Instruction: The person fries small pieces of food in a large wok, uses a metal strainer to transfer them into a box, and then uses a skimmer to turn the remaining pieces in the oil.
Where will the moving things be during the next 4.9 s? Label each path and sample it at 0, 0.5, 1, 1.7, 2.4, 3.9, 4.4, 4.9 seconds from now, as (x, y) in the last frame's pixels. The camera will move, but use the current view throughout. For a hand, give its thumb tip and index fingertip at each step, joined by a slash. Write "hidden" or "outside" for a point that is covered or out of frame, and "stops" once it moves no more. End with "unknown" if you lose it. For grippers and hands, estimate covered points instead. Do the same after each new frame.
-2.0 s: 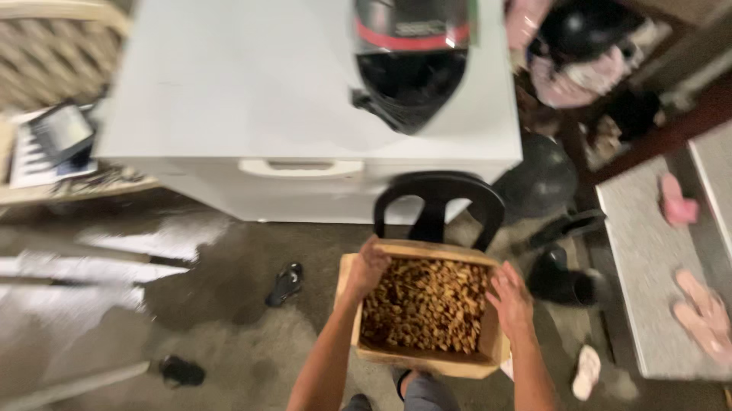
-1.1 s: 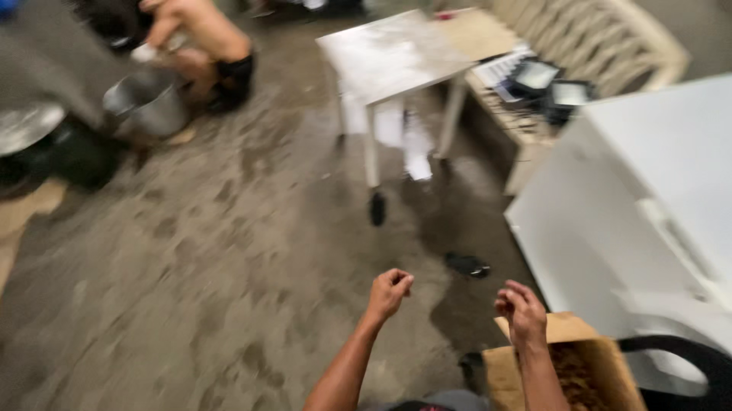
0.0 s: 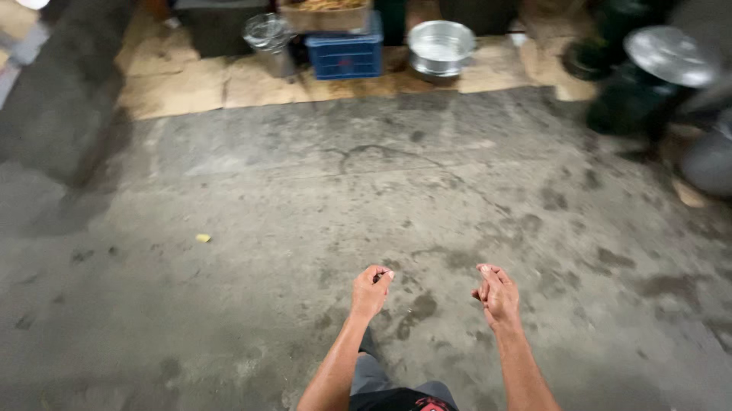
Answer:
left hand: (390, 272)/(389, 274) (342, 179)/(341, 184) (318, 96)/(318, 100) (271, 11)/(271, 16) outside outside outside outside
right hand: (487, 268)/(479, 269) (410, 171)/(407, 174) (379, 84)/(376, 88) (321, 7)/(319, 10) outside outside outside outside

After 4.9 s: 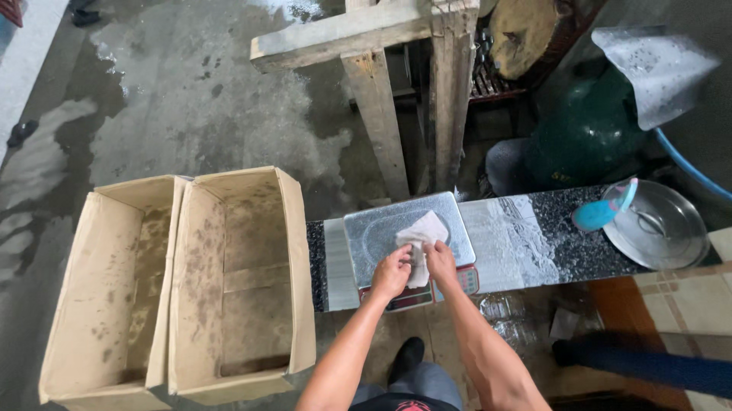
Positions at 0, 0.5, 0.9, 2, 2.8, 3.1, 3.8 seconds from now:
white cloth rag: (421, 240) (493, 248) (546, 347) outside outside outside outside
left hand: (408, 265)/(408, 245) (462, 276)/(468, 248) (519, 390)/(548, 381) outside outside outside outside
right hand: (427, 244)/(430, 250) (531, 265)/(515, 254) (542, 352)/(535, 324) outside outside outside outside

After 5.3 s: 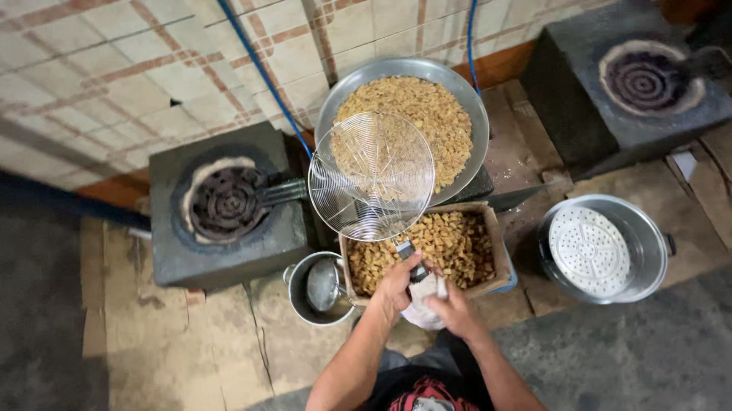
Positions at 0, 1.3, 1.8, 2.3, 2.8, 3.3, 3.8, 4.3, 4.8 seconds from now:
white cloth rag: (426, 301) (471, 294) (524, 321) (494, 317) (552, 305) (526, 309) (544, 335) (524, 326) (522, 326)
large long-handled wire skimmer: (375, 185) (380, 148) (374, 160) (373, 162) (347, 167) (366, 172) (375, 174) (387, 170) (393, 193)
left hand: (419, 252)/(425, 262) (444, 218)/(447, 219) (443, 215)/(444, 216) (438, 221)/(440, 222) (432, 213)/(431, 208) (441, 225)/(441, 225) (447, 232)/(446, 236) (454, 235)/(458, 239) (462, 249)/(465, 251)
right hand: (430, 300)/(429, 284) (472, 279)/(463, 276) (541, 317)/(524, 312) (470, 270)/(458, 273) (571, 284)/(558, 280) (481, 272)/(464, 250) (531, 315)/(524, 305) (520, 314)/(509, 299) (481, 286)/(480, 283)

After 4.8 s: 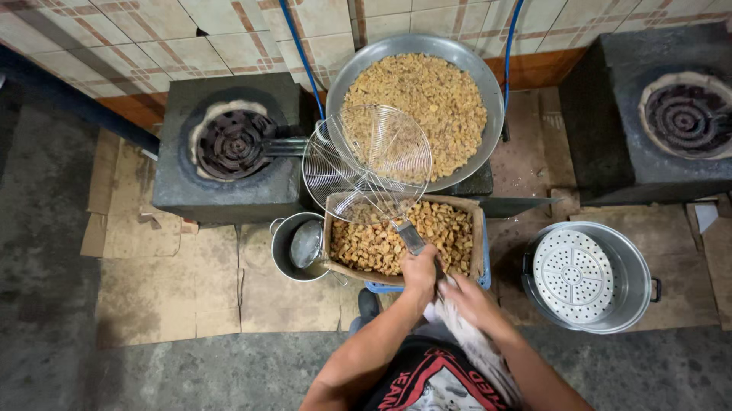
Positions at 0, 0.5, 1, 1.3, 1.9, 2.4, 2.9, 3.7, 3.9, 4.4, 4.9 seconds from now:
white cloth rag: (469, 337) (473, 376) (488, 377) (484, 361) (469, 305) (428, 258) (425, 268) (280, 288) (294, 274) (278, 261) (276, 266)
large long-handled wire skimmer: (372, 172) (363, 203) (363, 227) (370, 241) (369, 240) (390, 248) stops
left hand: (433, 247)/(434, 250) (419, 260)/(419, 265) (421, 276)/(423, 277) (427, 284)/(425, 289) (428, 282)/(429, 286) (421, 264)/(427, 266) (448, 266)/(404, 244) (317, 292)/(285, 269) (309, 307)/(287, 282) (297, 284)/(263, 272) (287, 284)/(263, 268)
right hand: (442, 288)/(443, 285) (462, 356)/(463, 342) (482, 358)/(479, 354) (487, 354)/(491, 345) (484, 271)/(480, 269) (443, 240)/(428, 239) (449, 264)/(408, 250) (318, 254)/(298, 242) (326, 238)/(304, 233) (301, 267)/(286, 255) (304, 274)/(286, 266)

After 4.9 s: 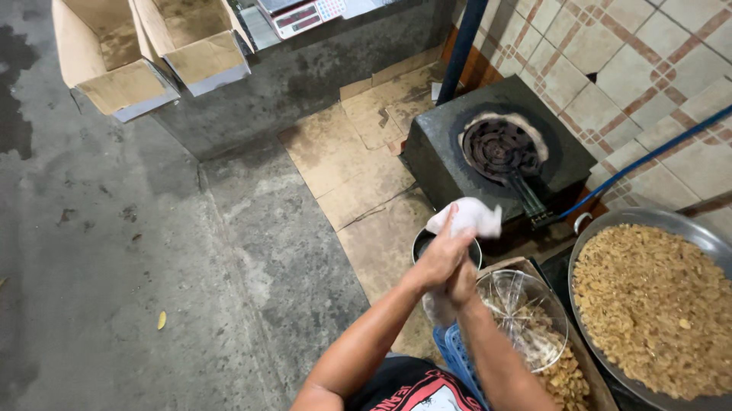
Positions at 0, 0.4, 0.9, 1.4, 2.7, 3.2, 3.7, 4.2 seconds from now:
white cloth rag: (467, 223) (458, 221) (448, 260) (445, 285) (436, 249) (471, 257) (468, 236) (478, 230)
left hand: (471, 238)/(467, 212) (470, 258)/(469, 225) (438, 230)/(429, 205) (471, 242)/(474, 218) (477, 269)/(472, 213) (466, 226)/(470, 191) (453, 237)/(457, 199) (452, 261)/(463, 234)
right hand: (466, 250)/(457, 232) (473, 252)/(476, 225) (439, 238)/(421, 236) (443, 267)/(431, 256) (476, 271)/(472, 213) (469, 264)/(447, 243) (435, 237)/(452, 212) (518, 215)/(478, 208)

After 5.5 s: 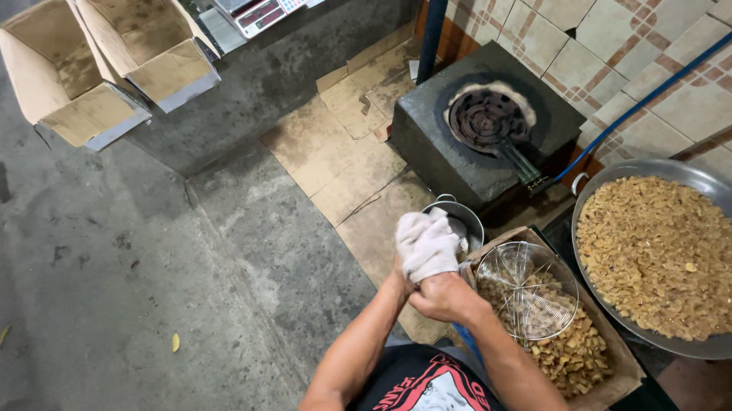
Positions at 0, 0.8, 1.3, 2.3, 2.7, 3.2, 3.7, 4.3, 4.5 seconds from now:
white cloth rag: (427, 244) (426, 234) (452, 233) (470, 237) (436, 239) (408, 211) (386, 177) (366, 129) (368, 129)
left hand: (420, 229)/(448, 233) (417, 228)/(441, 220) (440, 230)/(460, 229) (483, 291)/(486, 256) (450, 259)/(422, 223) (404, 248)/(388, 208) (361, 188)/(366, 187) (345, 116)/(349, 110) (334, 116)/(339, 115)
right hand: (410, 292)/(405, 254) (452, 241)/(437, 224) (473, 215)/(453, 206) (465, 210)/(443, 202) (427, 217)/(414, 210) (398, 188)/(394, 179) (378, 158)/(376, 146) (350, 114)/(340, 104) (342, 114)/(334, 108)

